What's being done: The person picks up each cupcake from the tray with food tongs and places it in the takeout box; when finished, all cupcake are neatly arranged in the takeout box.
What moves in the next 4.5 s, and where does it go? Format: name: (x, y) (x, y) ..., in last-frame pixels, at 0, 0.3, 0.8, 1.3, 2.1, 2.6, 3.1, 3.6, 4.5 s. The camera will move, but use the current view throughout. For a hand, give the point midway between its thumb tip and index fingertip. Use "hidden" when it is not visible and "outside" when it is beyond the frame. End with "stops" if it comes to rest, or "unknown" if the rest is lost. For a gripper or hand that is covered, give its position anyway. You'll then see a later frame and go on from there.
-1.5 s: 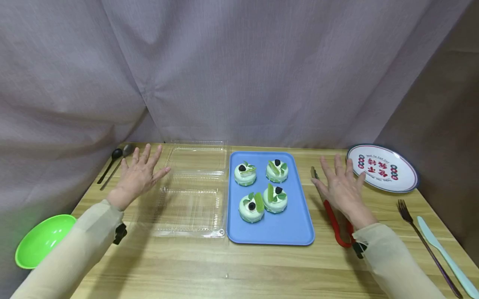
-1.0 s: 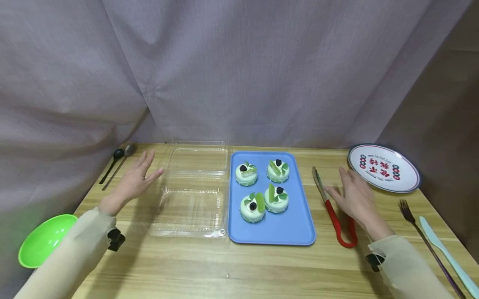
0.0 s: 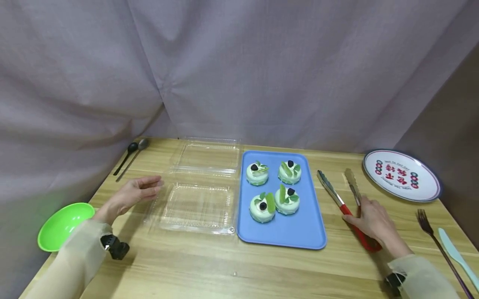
red-handled metal tongs: (354, 211) (351, 196) (343, 213) (336, 212) (341, 211) (311, 194) (233, 200) (216, 208) (213, 210)
green cupcake with berry: (287, 201) (287, 201) (287, 201) (287, 201) (294, 198) (263, 179) (185, 195) (173, 208) (173, 210)
right hand: (358, 211) (359, 200) (355, 215) (345, 215) (351, 214) (322, 197) (246, 199) (228, 206) (225, 210)

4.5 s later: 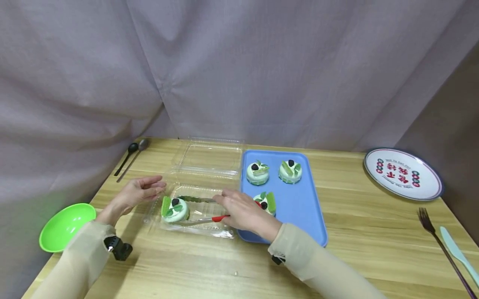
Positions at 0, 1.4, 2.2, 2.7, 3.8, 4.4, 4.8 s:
red-handled metal tongs: (215, 210) (315, 216) (310, 218) (308, 219) (251, 191) (231, 192) (226, 193)
green cupcake with berry: (264, 203) (264, 203) (264, 203) (260, 206) (205, 180) (190, 187) (189, 190)
right hand: (226, 210) (326, 219) (321, 219) (319, 220) (264, 191) (241, 192) (237, 192)

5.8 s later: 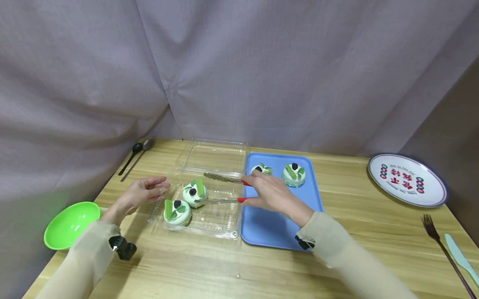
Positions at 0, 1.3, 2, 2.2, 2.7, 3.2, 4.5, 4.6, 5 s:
red-handled metal tongs: (239, 191) (334, 191) (331, 193) (331, 192) (324, 190) (264, 201) (245, 204) (245, 204) (251, 203)
green cupcake with berry: (294, 174) (294, 174) (294, 174) (294, 174) (284, 170) (216, 200) (205, 215) (208, 216) (209, 217)
right hand: (252, 191) (345, 192) (343, 193) (343, 192) (334, 191) (276, 201) (257, 206) (256, 205) (262, 204)

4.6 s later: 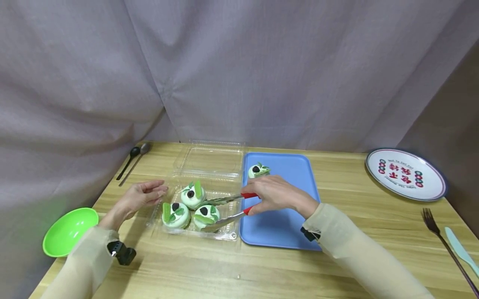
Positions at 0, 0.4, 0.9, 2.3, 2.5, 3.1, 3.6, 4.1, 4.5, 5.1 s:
red-handled metal tongs: (242, 204) (249, 203) (289, 175) (298, 187) (302, 187) (267, 190) (260, 189) (259, 188) stops
green cupcake with berry: (259, 171) (259, 171) (259, 171) (261, 176) (264, 174) (222, 185) (217, 190) stops
right hand: (254, 205) (259, 203) (300, 179) (309, 188) (312, 188) (278, 190) (269, 190) stops

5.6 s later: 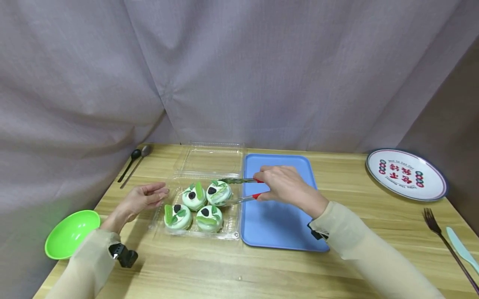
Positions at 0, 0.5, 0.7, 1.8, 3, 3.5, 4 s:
red-handled metal tongs: (254, 189) (253, 191) (253, 190) (252, 191) (255, 193) (255, 194) (311, 184)
right hand: (267, 194) (267, 196) (266, 197) (265, 196) (269, 200) (268, 199) (310, 185)

